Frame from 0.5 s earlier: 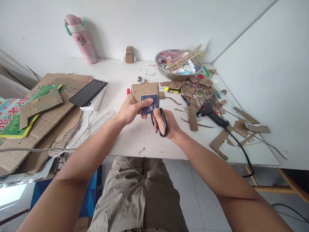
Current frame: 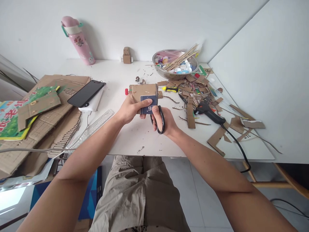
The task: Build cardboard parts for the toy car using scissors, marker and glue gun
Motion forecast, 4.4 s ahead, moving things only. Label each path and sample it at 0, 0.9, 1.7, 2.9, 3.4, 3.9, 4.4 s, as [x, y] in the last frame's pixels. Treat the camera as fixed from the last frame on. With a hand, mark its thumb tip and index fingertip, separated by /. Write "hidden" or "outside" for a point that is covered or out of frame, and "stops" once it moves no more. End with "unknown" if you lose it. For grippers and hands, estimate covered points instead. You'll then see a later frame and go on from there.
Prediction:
cardboard piece with blue printed patch: [145, 98] [143, 92] [138, 89] [139, 90] [141, 92] [142, 94] [143, 95]
black-handled scissors: [157, 115] [179, 95] [156, 111] [156, 114] stops
left hand: [160, 103]/[149, 105] [157, 90]/[144, 96] [152, 86]/[143, 94] [153, 88]/[143, 94] [157, 92]/[145, 99] [158, 94]/[145, 102] [160, 95]/[146, 103]
right hand: [154, 101]/[152, 120] [181, 74]/[169, 101] [139, 113]/[155, 113] [145, 106]/[151, 119] [147, 107]/[152, 120] [149, 106]/[150, 121] [151, 105]/[149, 121]

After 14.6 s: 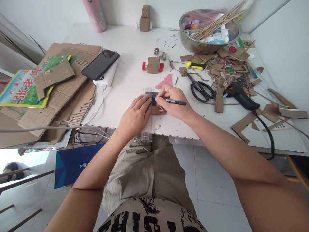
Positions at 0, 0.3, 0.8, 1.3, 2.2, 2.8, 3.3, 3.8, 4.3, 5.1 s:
cardboard piece with blue printed patch: [155, 103] [155, 103] [154, 102] [154, 102] [154, 101] [153, 101] [153, 101] [152, 101] [150, 97] [149, 99]
clear plastic ruler: [147, 115] [147, 115] [145, 117] [138, 121] [121, 130] [122, 122] [120, 107] [123, 101] stops
black marker pen: [171, 101] [174, 115] [173, 103] [171, 103] [172, 105] [171, 105] [172, 105] [178, 103] [180, 100] [176, 101]
left hand: [146, 109]/[151, 99] [146, 109]/[150, 99] [143, 111]/[146, 101] [138, 121]/[140, 107] [108, 133]/[132, 122] [128, 126]/[132, 114] [130, 106]/[130, 94] [147, 99]/[143, 77] [143, 96]/[141, 83] [139, 111]/[134, 92]
right hand: [151, 99]/[160, 99] [152, 112]/[162, 111] [156, 108]/[160, 103] [154, 111]/[155, 102] [153, 112]/[156, 103] [153, 112]/[156, 104] [150, 113]/[155, 104] [157, 109]/[157, 98] [163, 102]/[161, 96] [159, 106]/[159, 97]

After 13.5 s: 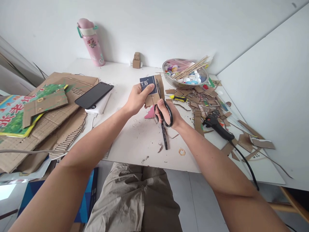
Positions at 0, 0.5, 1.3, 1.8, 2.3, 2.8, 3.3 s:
cardboard piece with blue printed patch: [151, 91] [151, 90] [152, 91] [154, 92] [154, 93] [156, 98] [151, 92]
black-handled scissors: [162, 106] [160, 106] [160, 107] [161, 107] [162, 105] [169, 102] [165, 101]
left hand: [158, 81]/[149, 95] [156, 82]/[149, 95] [162, 82]/[149, 96] [166, 83]/[150, 98] [167, 87]/[151, 100] [165, 92]/[154, 101] [159, 80]/[150, 97]
right hand: [151, 94]/[158, 114] [158, 97]/[158, 115] [155, 87]/[156, 115] [158, 90]/[156, 117] [157, 87]/[155, 112] [167, 83]/[162, 109] [146, 99]/[155, 109]

